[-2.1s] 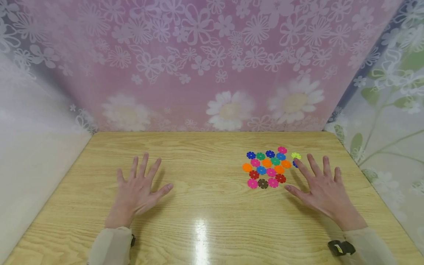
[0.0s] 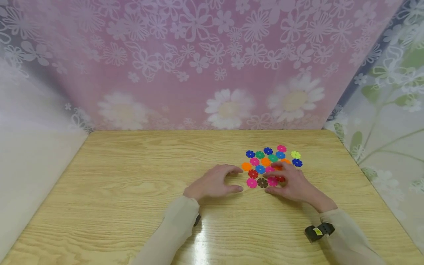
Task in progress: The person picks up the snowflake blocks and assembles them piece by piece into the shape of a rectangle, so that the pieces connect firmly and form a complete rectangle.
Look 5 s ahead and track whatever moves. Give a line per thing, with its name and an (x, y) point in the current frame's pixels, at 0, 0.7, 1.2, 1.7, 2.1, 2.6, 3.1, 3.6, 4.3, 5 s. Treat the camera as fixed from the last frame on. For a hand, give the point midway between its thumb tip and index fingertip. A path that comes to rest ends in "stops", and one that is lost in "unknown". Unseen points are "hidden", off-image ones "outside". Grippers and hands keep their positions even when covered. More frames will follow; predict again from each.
pink snowflake block: (252, 183) (252, 183) (252, 182) (252, 183) (252, 183) (253, 182) (250, 177) (233, 171) (227, 170) (223, 171)
brown snowflake block: (262, 183) (262, 183) (262, 183) (263, 182) (264, 182) (264, 178) (263, 176) (254, 173) (241, 170) (233, 170)
pink snowflake block: (273, 182) (273, 182) (273, 182) (273, 182) (273, 182) (278, 192) stops
pink snowflake block: (270, 171) (270, 171) (270, 171) (270, 171) (271, 176) (273, 184) stops
left hand: (247, 180) (253, 183) (255, 183) (255, 184) (254, 184) (253, 182) (250, 178) (235, 172) (228, 172) (226, 172)
right hand: (268, 183) (267, 183) (268, 183) (268, 183) (269, 182) (270, 179) (269, 176) (262, 174) (249, 169) (241, 168)

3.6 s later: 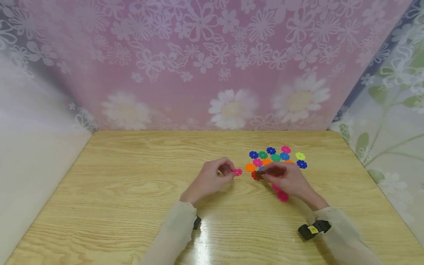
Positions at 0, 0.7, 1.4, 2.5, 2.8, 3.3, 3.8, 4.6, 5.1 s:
pink snowflake block: (237, 172) (231, 171) (227, 172) (223, 175) (224, 176) (217, 172) (216, 173) (212, 177) (212, 174)
brown snowflake block: (258, 174) (245, 171) (237, 171) (232, 176) (231, 176) (226, 173) (224, 175) (221, 176) (220, 174)
left hand: (239, 174) (232, 173) (229, 174) (225, 176) (225, 177) (220, 174) (220, 175) (225, 178) (226, 176)
right hand: (266, 175) (253, 170) (245, 169) (238, 173) (237, 173) (234, 170) (233, 173) (230, 174) (229, 173)

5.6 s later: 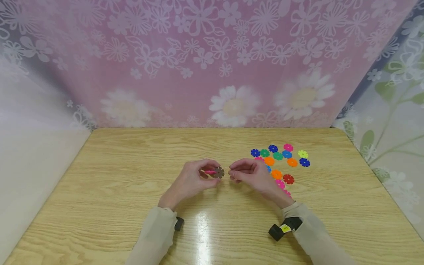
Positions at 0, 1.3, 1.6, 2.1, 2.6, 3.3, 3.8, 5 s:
red snowflake block: hidden (258, 173) (257, 173) (246, 171) (236, 172) (228, 173) (227, 172) (227, 167)
right hand: (235, 170) (263, 175) (262, 175) (252, 173) (243, 174) (234, 175) (233, 174) (235, 169)

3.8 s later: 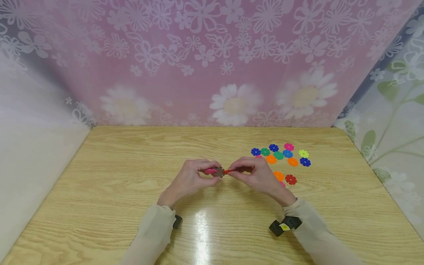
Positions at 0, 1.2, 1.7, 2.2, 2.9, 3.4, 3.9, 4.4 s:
left hand: (227, 175) (226, 167) stops

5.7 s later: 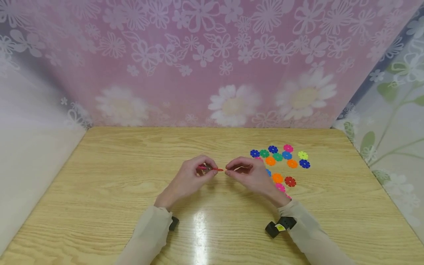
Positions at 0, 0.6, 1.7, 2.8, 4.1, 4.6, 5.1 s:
light blue snowflake block: (268, 173) hidden (266, 173) (265, 173) (239, 173) (230, 175) (227, 176)
right hand: (231, 170) (258, 167) (272, 175) (271, 172) (247, 171) (238, 172) (234, 173)

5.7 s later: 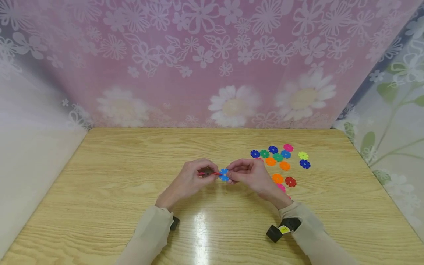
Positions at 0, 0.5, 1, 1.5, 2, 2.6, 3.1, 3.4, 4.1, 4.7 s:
brown snowflake block: (207, 172) (206, 176) (205, 176) (203, 176) (203, 175) (202, 176) stops
red snowflake block: (217, 174) (214, 177) (212, 178) (210, 177) (209, 177) (208, 177) stops
light blue snowflake block: (224, 175) (222, 177) (221, 177) (219, 177) (218, 177) stops
right hand: (232, 172) (230, 174) (232, 175) (249, 170) (275, 171) (290, 177) (296, 183) stops

